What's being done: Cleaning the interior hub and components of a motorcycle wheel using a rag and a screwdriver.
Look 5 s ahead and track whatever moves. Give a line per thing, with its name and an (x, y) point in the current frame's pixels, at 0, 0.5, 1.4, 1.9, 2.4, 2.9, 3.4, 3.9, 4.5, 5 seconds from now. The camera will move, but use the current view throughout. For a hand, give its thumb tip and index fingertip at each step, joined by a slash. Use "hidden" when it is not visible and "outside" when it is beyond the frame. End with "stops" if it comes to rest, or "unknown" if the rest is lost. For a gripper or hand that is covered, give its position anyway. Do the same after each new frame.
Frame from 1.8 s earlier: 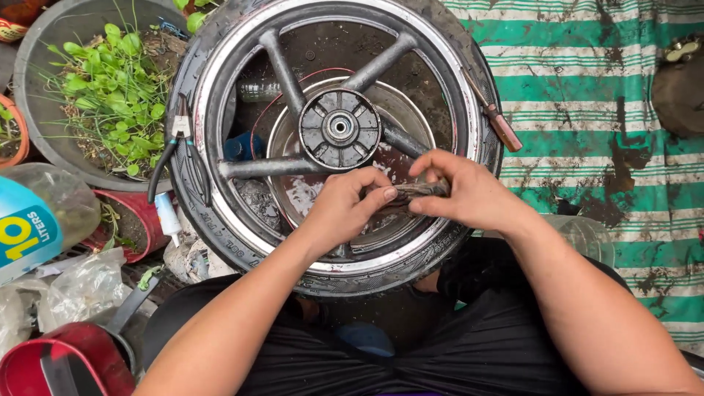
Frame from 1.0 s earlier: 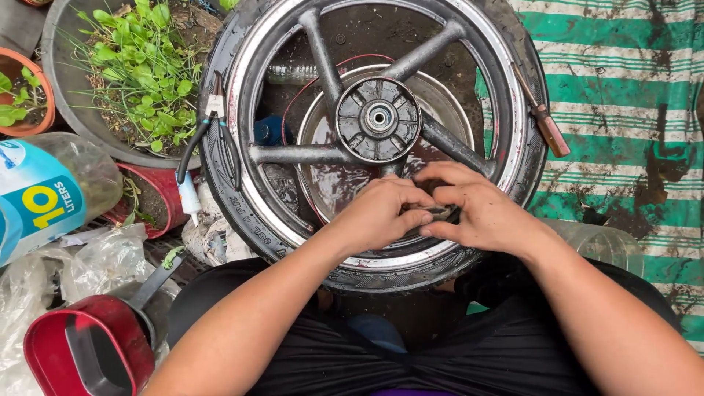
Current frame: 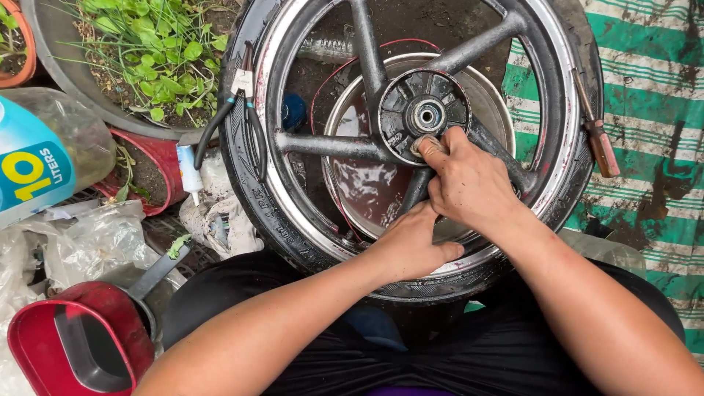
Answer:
dirty brown rag: (427, 145) (429, 151) (458, 123) (465, 112) (425, 153) (446, 145) (435, 138) (416, 126) (442, 130) (431, 135)
left hand: (457, 246)/(441, 206) (462, 257)/(444, 212) (453, 273)/(449, 235) (448, 272)/(445, 241) (444, 270)/(437, 247) (434, 265)/(431, 235) (440, 284)/(436, 249) (436, 284)/(428, 256) (437, 290)/(426, 264) (435, 283)/(425, 259)
right hand: (443, 178)/(420, 147) (448, 183)/(425, 154) (479, 150)/(451, 123) (476, 152)/(456, 116) (441, 189)/(418, 155) (442, 178)/(437, 139) (449, 155)/(431, 135) (432, 143)/(414, 124) (457, 148)/(443, 134) (448, 151)/(432, 131)

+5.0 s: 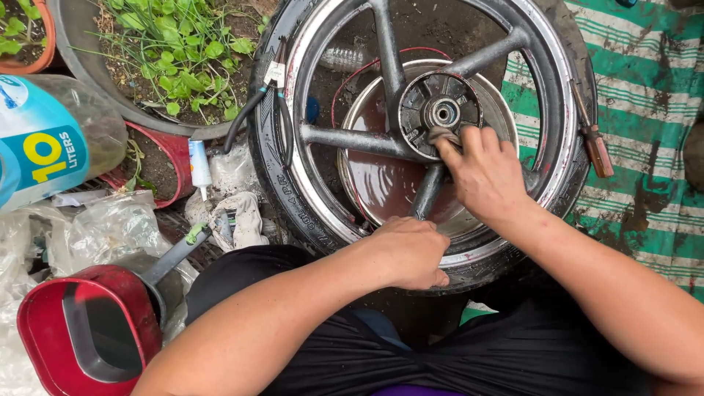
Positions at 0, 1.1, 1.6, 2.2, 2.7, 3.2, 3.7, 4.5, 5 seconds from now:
dirty brown rag: (443, 137) (451, 139) (442, 98) (490, 147) (487, 178) (497, 205) (475, 202) (497, 188) (518, 199)
left hand: (445, 276)/(434, 256) (445, 269)/(432, 248) (436, 269)/(424, 257) (442, 268)/(422, 252) (465, 195)/(473, 167) (465, 197)/(476, 175) (448, 188)/(479, 133) (484, 208)/(484, 170) (458, 205)/(492, 171)
right hand: (459, 153)/(445, 135) (459, 161)/(442, 137) (440, 127)/(442, 107) (514, 149)/(494, 116) (533, 201)/(520, 180) (503, 233)/(489, 176) (484, 206)/(474, 192) (514, 168)/(506, 170) (564, 195)/(568, 185)

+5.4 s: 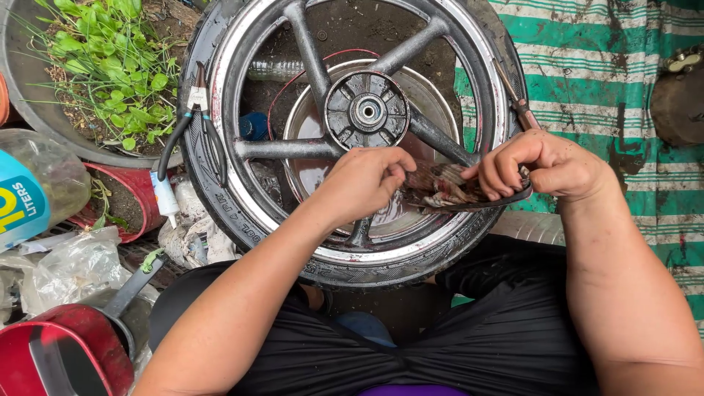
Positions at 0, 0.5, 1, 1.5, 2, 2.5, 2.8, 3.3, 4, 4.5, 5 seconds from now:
dirty brown rag: (462, 189) (463, 191) (435, 194) (423, 186) (407, 147) (399, 134) (400, 124) (446, 152) (406, 195) (406, 195) (395, 214)
left hand: (396, 181)/(412, 171) (430, 211)/(424, 211) (412, 168)/(411, 170) (404, 161)/(402, 154) (380, 203)/(377, 190) (376, 211)/(376, 192) (355, 190)/(348, 172) (201, 142)/(182, 131) (242, 187)/(231, 208) (203, 175)/(192, 150) (208, 142)/(150, 117)
right hand: (534, 185)/(526, 192) (559, 179)/(552, 184) (470, 188)/(463, 170) (433, 170)/(437, 175) (410, 143)/(410, 107) (397, 134)/(386, 91) (399, 154)/(400, 103) (494, 144)/(474, 99) (480, 191)/(467, 158) (436, 216)/(425, 196) (397, 219)/(397, 211)

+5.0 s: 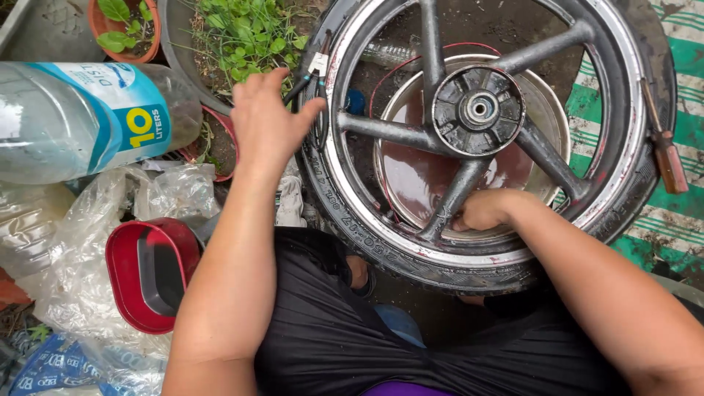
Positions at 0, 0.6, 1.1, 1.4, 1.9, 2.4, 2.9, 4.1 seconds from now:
black-handled pliers with teal accents: (315, 80) (315, 80) (315, 80) (297, 75) (420, 129) (553, 158) (620, 140) outside
left hand: (320, 102)/(280, 68) (327, 87)/(285, 58) (348, 121)/(300, 76) (303, 106)/(280, 83) (437, 149)/(422, 120) (487, 197)/(474, 173) (450, 176)/(472, 159) (518, 178)/(541, 145)
right hand: (460, 227)/(460, 221) (483, 226)/(469, 206) (494, 234)/(488, 207) (485, 234)/(484, 206) (441, 202)/(458, 135) (554, 216)/(568, 142) (606, 188)/(643, 130) outside

